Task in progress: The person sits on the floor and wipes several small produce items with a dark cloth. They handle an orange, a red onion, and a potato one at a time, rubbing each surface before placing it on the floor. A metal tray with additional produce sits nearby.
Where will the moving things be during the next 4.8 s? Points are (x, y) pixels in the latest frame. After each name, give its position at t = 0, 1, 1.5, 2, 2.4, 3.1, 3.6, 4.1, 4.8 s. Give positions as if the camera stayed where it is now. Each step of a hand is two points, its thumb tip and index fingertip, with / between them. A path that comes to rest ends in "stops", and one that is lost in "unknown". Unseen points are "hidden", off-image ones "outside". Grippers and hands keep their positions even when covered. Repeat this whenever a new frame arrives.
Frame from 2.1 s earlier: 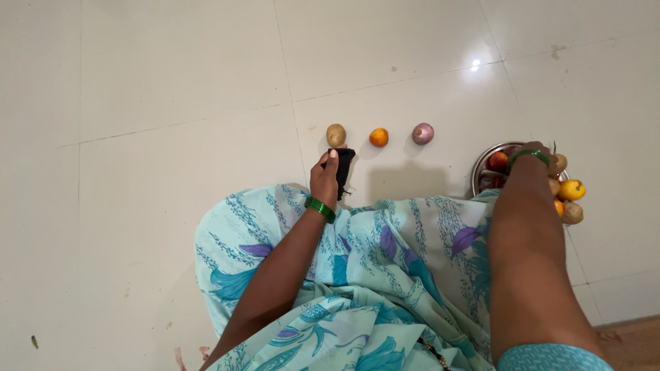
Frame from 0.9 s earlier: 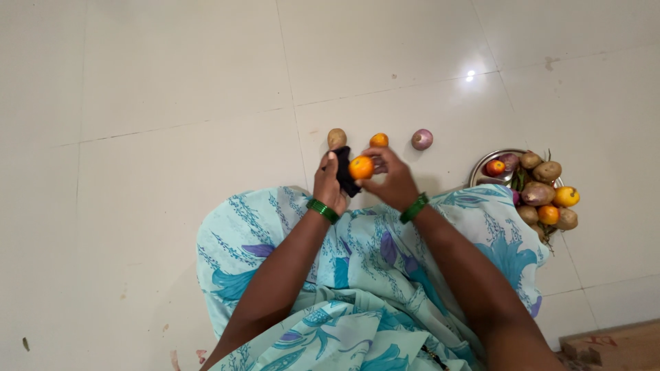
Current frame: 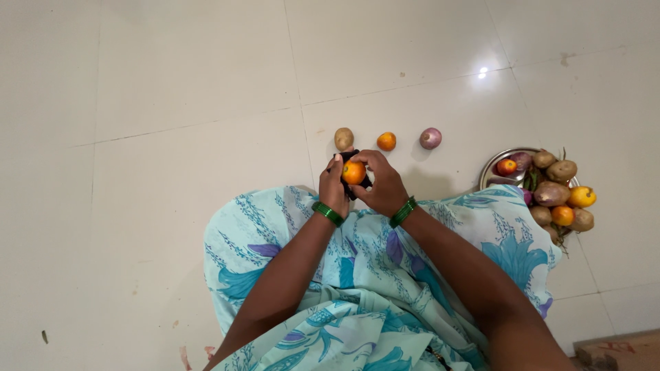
round orange fruit: (354, 172) (353, 173) (351, 175) (360, 164) (350, 179) (360, 163) (357, 167) (352, 180) (373, 154)
right hand: (353, 187)/(357, 157) (351, 188)/(358, 156) (352, 192)/(356, 161) (357, 179)/(366, 149) (350, 196)/(352, 164) (359, 179)/(366, 151) (354, 184)/(361, 154) (354, 196)/(353, 164) (367, 167)/(380, 141)

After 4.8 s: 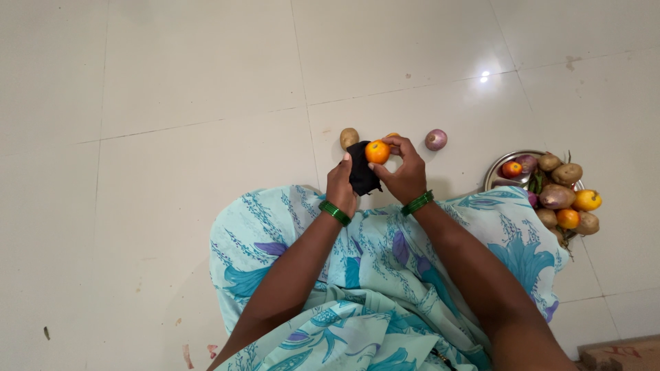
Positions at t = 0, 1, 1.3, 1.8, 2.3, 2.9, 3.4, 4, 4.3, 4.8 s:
round orange fruit: (377, 153) (360, 171) (360, 174) (376, 154) (374, 156) (362, 170) (369, 163) (381, 150) (373, 158) (363, 171)
left hand: (344, 154)/(362, 154) (338, 153)/(355, 157) (341, 152)/(357, 160) (346, 154)/(363, 156) (347, 155)/(363, 160) (343, 153)/(359, 153) (346, 154)/(362, 158) (363, 160)/(367, 146) (357, 156)/(364, 146) (349, 153)/(360, 148)
right hand: (371, 166)/(385, 140) (360, 188)/(364, 156) (360, 191)/(362, 159) (371, 167)/(382, 140) (368, 171)/(379, 144) (360, 185)/(366, 155) (364, 177)/(376, 149) (373, 161)/(390, 139) (366, 170)/(381, 146) (358, 185)/(369, 156)

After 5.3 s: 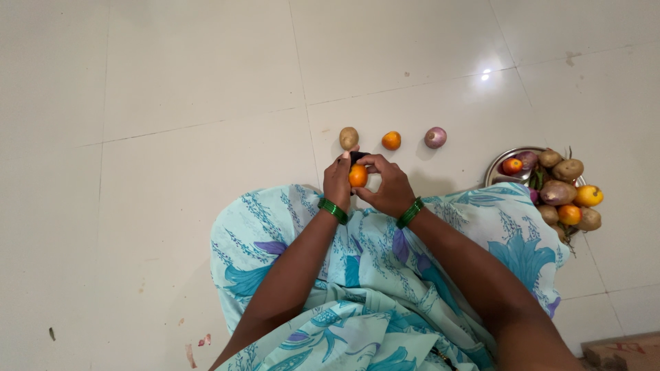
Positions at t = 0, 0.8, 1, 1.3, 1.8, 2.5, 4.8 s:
round orange fruit: (357, 176) (374, 155) (377, 151) (375, 152) (362, 165) (357, 174) (366, 167)
left hand: (345, 152)/(358, 148) (350, 154)/(365, 159) (353, 155)/(367, 159) (352, 154)/(366, 157) (344, 153)/(358, 155) stops
right hand: (355, 192)/(362, 161) (366, 168)/(383, 143) (369, 163)/(388, 140) (368, 165)/(385, 140) (359, 182)/(368, 152) (359, 193)/(358, 159) outside

